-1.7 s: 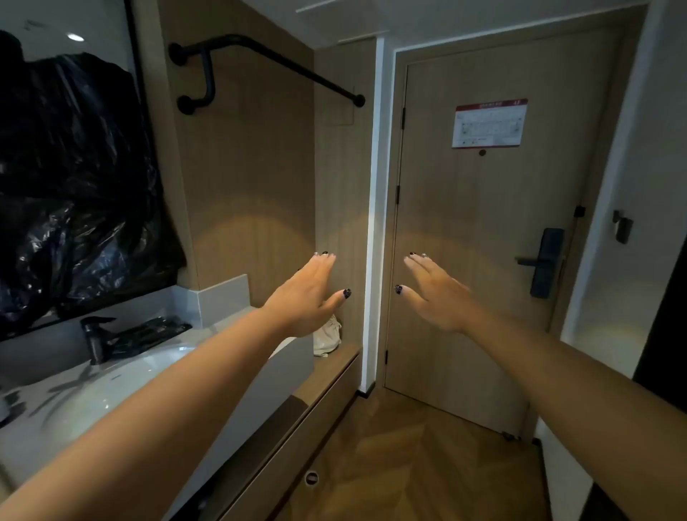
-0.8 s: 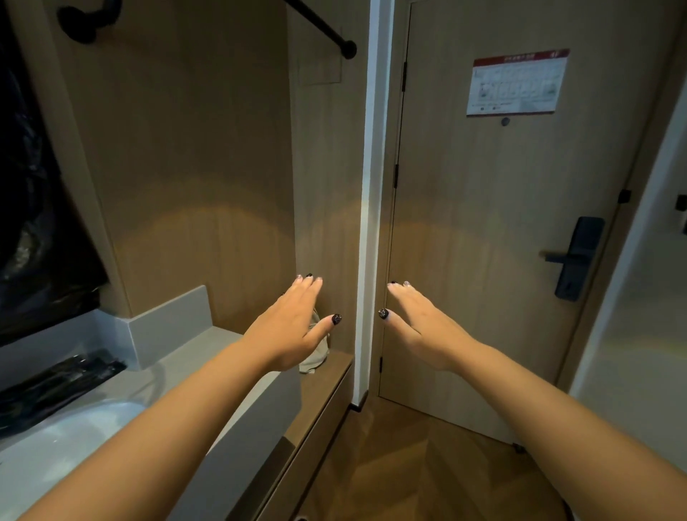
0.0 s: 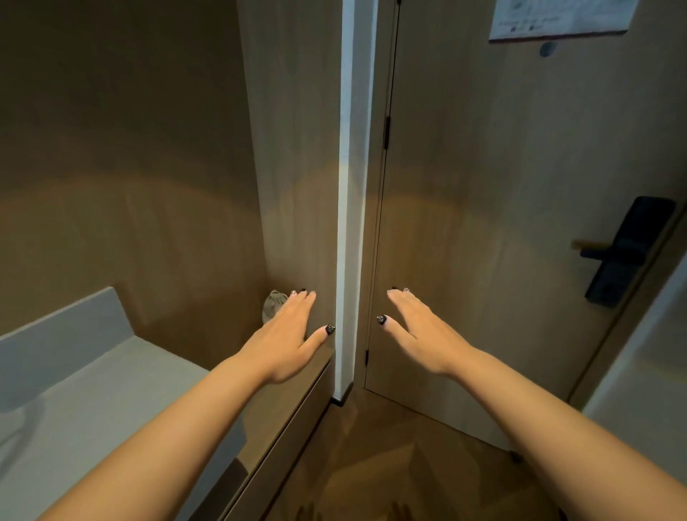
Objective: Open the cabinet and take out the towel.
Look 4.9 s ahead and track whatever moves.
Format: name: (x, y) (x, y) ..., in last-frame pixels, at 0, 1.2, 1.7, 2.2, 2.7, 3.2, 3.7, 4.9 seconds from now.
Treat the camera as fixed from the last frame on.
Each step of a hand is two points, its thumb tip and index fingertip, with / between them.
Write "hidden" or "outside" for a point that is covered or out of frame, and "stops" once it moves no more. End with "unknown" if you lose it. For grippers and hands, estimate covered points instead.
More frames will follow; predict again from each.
wooden drop-down cabinet door: (292, 440) (292, 440) (292, 440) (292, 440) (292, 440) (287, 441) (298, 446) (316, 474)
left hand: (328, 323)/(313, 286) (313, 304)/(293, 291) (327, 336)/(303, 331) (318, 402)/(296, 399) (301, 455)/(285, 444) (289, 444)/(276, 438) (298, 446)/(291, 445) (335, 517)/(319, 487)
right hand: (381, 317)/(388, 287) (335, 297)/(328, 284) (337, 323)/(323, 315) (324, 390)/(310, 381) (310, 432)/(297, 424) (302, 428)/(292, 419) (306, 431)/(300, 427) (350, 475)/(325, 476)

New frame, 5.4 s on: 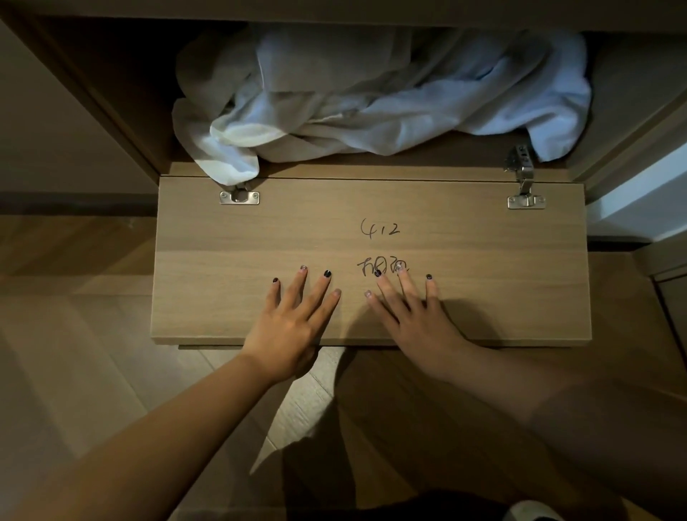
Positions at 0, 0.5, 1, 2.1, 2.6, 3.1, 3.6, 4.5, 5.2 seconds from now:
white terry towel: (333, 70) (333, 70) (339, 83) (318, 121) (343, 149) (330, 153) (336, 169) (400, 201) (427, 203)
left hand: (313, 349)/(330, 289) (301, 158)/(271, 94) (302, 100)/(292, 91) (310, 258)/(333, 213) (315, 183)/(297, 183) (312, 190)/(319, 180) (319, 162)/(310, 142) (296, 190)/(297, 102) (392, 164)/(426, 139)
right hand: (397, 332)/(375, 282) (400, 298)/(384, 244) (387, 196)/(399, 146) (345, 149)/(358, 146) (392, 195)/(383, 187) (377, 171)/(364, 174) (418, 154)/(409, 155) (394, 194)/(410, 172) (436, 225)/(427, 177)

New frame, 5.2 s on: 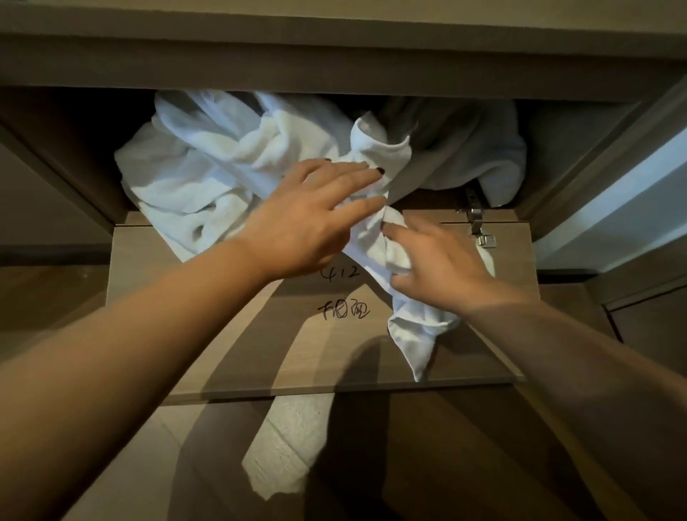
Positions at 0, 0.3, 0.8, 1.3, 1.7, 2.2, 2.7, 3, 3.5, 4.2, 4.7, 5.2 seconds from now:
white terry towel: (381, 247) (374, 245) (378, 217) (336, 237) (322, 215) (334, 274) (348, 305) (318, 279) (378, 275) (301, 277) (236, 272) (244, 273)
white terry towel: hidden hidden hidden hidden hidden hidden hidden hidden (309, 137) (309, 137) (278, 165) (335, 215)
left hand: (338, 215)/(370, 191) (317, 206)/(339, 176) (262, 180)/(288, 143) (260, 219)/(275, 152) (256, 242)/(284, 167) (224, 226)/(266, 155) (274, 228)/(279, 138) (291, 204)/(309, 154) (317, 262)/(313, 191) (295, 224)/(292, 225) (191, 213)/(192, 222) (187, 213)/(195, 228)
right hand: (389, 269)/(378, 223) (392, 278)/(377, 235) (408, 262)/(388, 227) (372, 253)/(342, 191) (317, 267)/(276, 219) (356, 316)/(352, 282) (367, 353)/(362, 311) (363, 298)/(296, 239) (399, 284)/(384, 211) (333, 293)/(366, 194) (323, 202)/(312, 152) (388, 247)/(407, 254)

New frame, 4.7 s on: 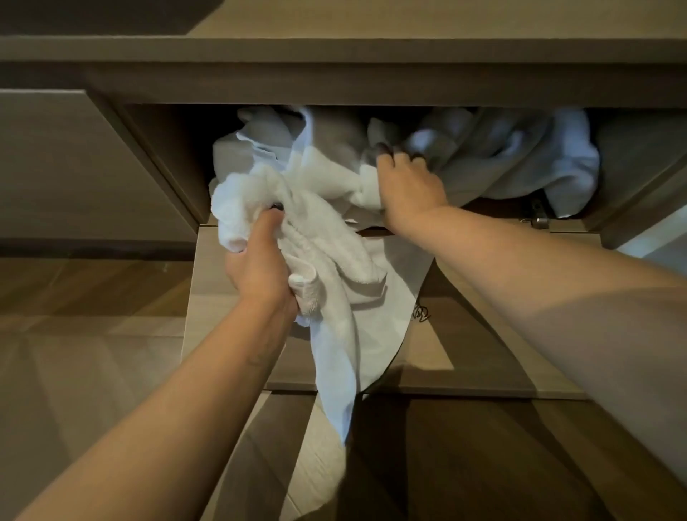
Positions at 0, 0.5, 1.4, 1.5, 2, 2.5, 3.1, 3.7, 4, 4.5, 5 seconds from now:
white terry towel: (317, 269) (321, 270) (332, 285) (336, 284) (351, 292) (369, 273) (355, 239) (351, 199) (356, 213) (385, 229) (445, 265)
white terry towel: (354, 172) (419, 217) (501, 254) (542, 265) (471, 310) (512, 318) (464, 300) (447, 277) (469, 292) (470, 286) (535, 300)
left hand: (283, 214)/(280, 222) (278, 214)/(278, 228) (302, 225)/(283, 223) (302, 226)/(283, 224) (334, 248)/(332, 246) (354, 259)/(371, 230) (419, 265)/(411, 229) (419, 197)/(401, 188) (396, 201)/(369, 196) (439, 309)/(445, 261) (357, 281)/(342, 262)
right hand: (391, 207)/(383, 161) (463, 250)/(483, 258) (563, 219)/(553, 213) (599, 205)/(585, 201) (433, 290)/(417, 222) (485, 233)/(498, 231) (426, 192)/(440, 131) (391, 294)/(389, 220) (429, 275)/(418, 231) (433, 275)/(435, 224) (519, 254)/(516, 214)

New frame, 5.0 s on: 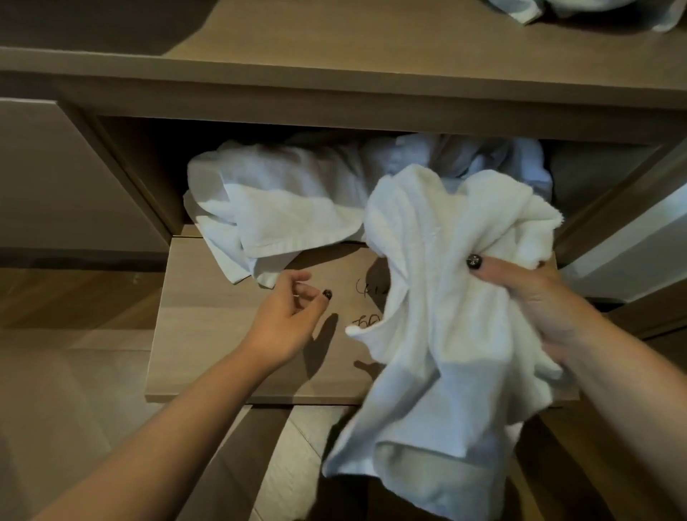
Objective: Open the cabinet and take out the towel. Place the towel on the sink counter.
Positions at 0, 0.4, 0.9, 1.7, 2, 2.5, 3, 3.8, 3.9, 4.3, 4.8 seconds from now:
white terry towel: (408, 279) (409, 351) (387, 262) hidden hidden hidden hidden hidden hidden hidden hidden
white terry towel: (483, 312) (485, 381) (439, 337) hidden hidden hidden hidden hidden hidden hidden hidden
left hand: (329, 293)/(314, 275) (336, 367)/(322, 301) (343, 285)/(368, 286) unknown
right hand: (473, 270)/(471, 233) (442, 354)/(445, 289) (420, 326)/(418, 281) unknown

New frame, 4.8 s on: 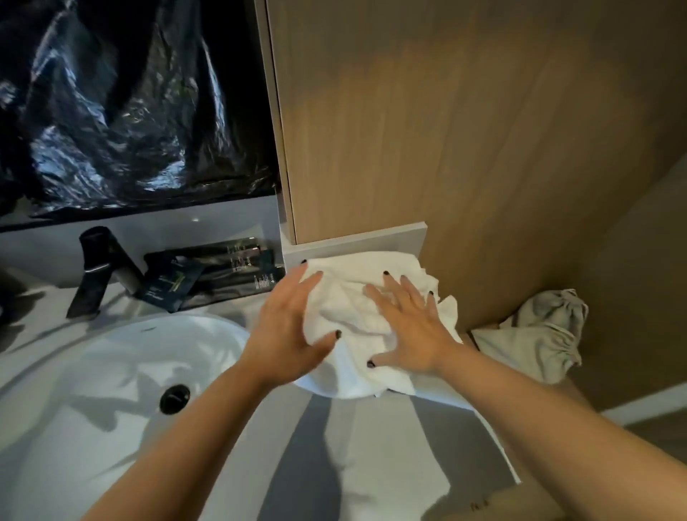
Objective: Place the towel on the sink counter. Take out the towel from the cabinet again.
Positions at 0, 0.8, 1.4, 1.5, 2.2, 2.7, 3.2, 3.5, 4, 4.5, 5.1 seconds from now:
white terry towel: (413, 381) (432, 344) (457, 381) (457, 381) hidden hidden hidden hidden hidden hidden hidden
large crumpled white towel: (444, 466) (444, 466) (444, 466) (444, 466) (444, 466) (444, 466) (444, 466) (444, 466) (444, 466) (444, 466) (460, 458)
left hand: (340, 333)/(321, 271) (344, 344)/(334, 294) (358, 353)/(352, 284) (376, 359)/(366, 288) (621, 507)/(582, 411) outside/(597, 520) outside/(558, 520) outside outside/(464, 497) (442, 499)/(433, 473) (442, 476)/(440, 477)
right hand: (368, 362)/(368, 282) (381, 344)/(366, 294) (412, 358)/(400, 297) (436, 360)/(423, 300) outside/(682, 417) outside outside outside outside/(496, 486) (479, 500)/(470, 469) (475, 477)/(475, 446)

